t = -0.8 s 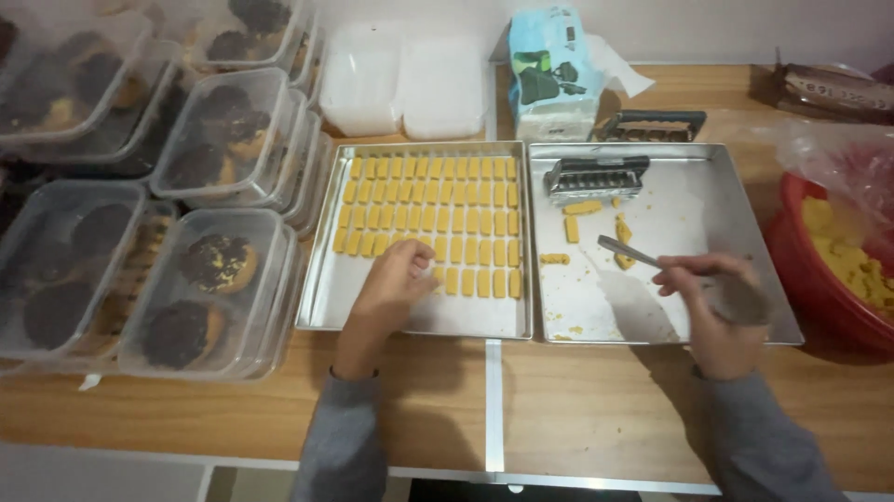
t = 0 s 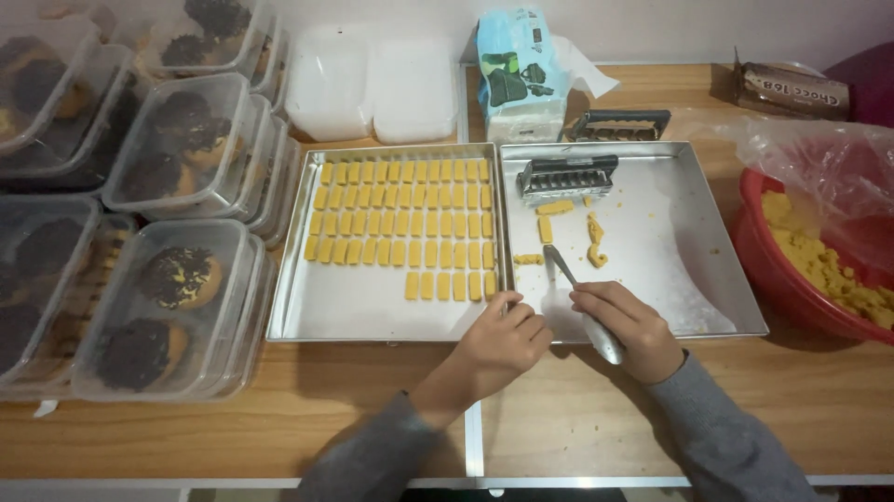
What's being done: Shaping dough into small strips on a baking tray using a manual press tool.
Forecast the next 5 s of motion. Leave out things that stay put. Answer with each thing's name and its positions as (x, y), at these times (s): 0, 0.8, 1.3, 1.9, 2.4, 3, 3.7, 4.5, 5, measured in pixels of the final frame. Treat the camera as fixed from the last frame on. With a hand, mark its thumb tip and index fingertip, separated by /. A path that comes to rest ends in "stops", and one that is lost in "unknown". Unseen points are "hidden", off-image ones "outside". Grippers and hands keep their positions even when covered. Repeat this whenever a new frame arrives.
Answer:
metal spoon: (584, 307) (581, 302) (570, 297) (568, 280) (562, 306) (577, 312) (575, 310) (589, 298) (623, 287)
yellow dough strip: (545, 229) (545, 229) (545, 229) (550, 218) (537, 229) (499, 243) (522, 260) (517, 259) (532, 265)
left hand: (541, 342)/(538, 338) (541, 337)/(544, 338) (541, 336)/(545, 337) (541, 336)/(541, 339) (525, 259)/(514, 237) (500, 239)/(496, 228) (519, 249)/(520, 226) (513, 249)/(517, 240) (530, 284)/(534, 245)
right hand: (571, 312)/(564, 296) (564, 310)/(558, 292) (561, 303)/(547, 284) (566, 297)/(554, 266) (559, 325)/(549, 310) (596, 322)/(576, 315) (568, 342)/(576, 321) (605, 319)/(590, 314) (658, 272)/(647, 283)

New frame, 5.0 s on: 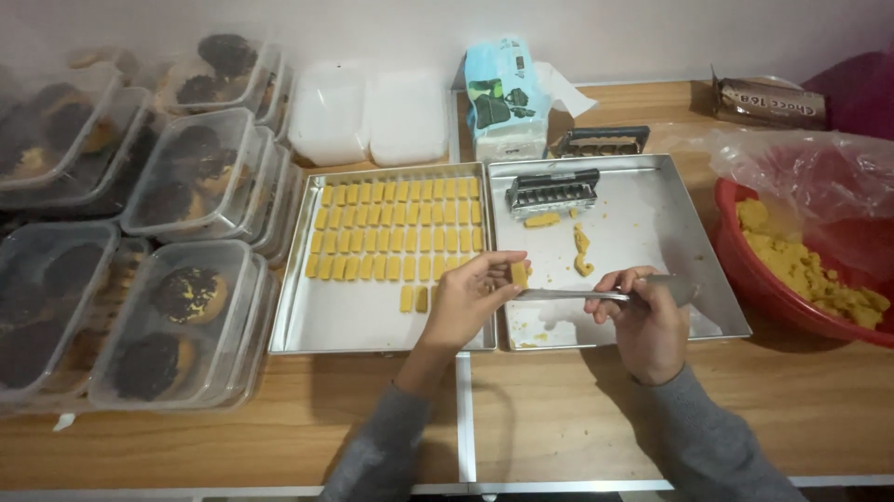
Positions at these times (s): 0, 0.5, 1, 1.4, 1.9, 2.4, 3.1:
metal spoon: (608, 294) (606, 292) (617, 285) (592, 283) (584, 295) (585, 297) (594, 295)
left hand: (517, 293)/(519, 256) (518, 289)/(531, 262) (510, 269)/(514, 243) (521, 286)/(506, 242) (517, 278)/(491, 234) (518, 282)/(496, 235) (499, 264)/(504, 255)
right hand: (640, 279)/(631, 289) (637, 278)/(627, 288) (652, 275)/(639, 286) (612, 290)/(603, 291) (595, 306)/(593, 308) (599, 307)/(597, 312) (615, 293)/(607, 300)

